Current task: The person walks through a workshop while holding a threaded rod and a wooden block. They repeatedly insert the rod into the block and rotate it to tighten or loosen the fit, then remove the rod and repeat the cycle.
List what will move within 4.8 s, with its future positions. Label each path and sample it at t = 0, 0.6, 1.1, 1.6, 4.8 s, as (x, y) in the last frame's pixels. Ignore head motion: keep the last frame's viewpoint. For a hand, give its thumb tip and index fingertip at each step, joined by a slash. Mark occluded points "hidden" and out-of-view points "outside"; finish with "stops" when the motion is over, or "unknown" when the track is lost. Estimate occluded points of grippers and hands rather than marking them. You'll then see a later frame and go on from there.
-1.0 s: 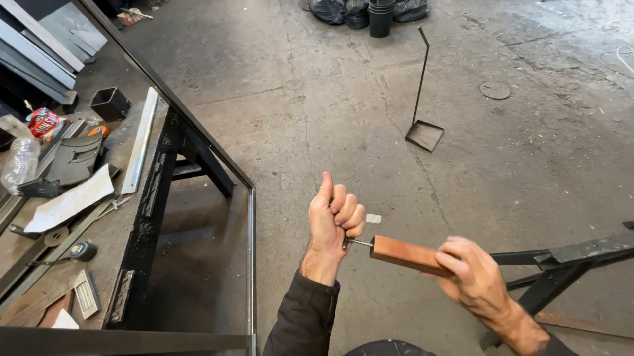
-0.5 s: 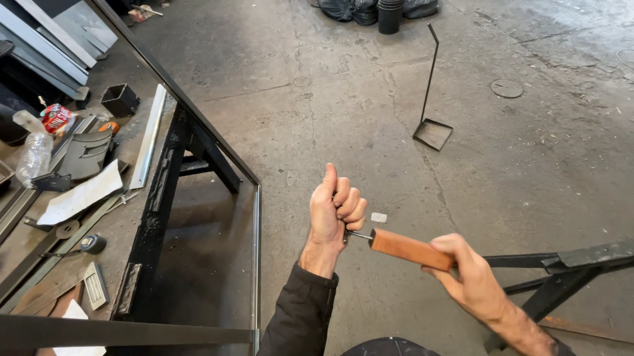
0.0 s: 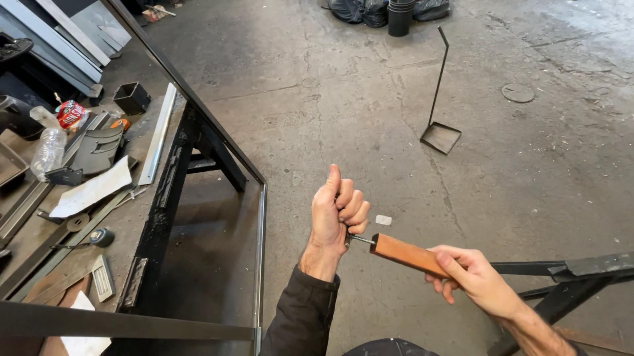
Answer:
brown wooden block: (412, 257) (415, 265) (418, 267) (416, 264) (443, 262)
threaded metal rod with dark handle: (355, 236) (361, 244) (364, 248) (366, 250) (373, 304)
left hand: (330, 166)/(331, 207) (344, 167)/(341, 210) (347, 169)/(344, 214) (348, 169)/(344, 217) (243, 276)/(287, 310)
right hand: (438, 255)/(419, 263) (433, 267)/(418, 271) (425, 273)/(416, 261) (421, 278)/(418, 253) (444, 273)/(431, 247)

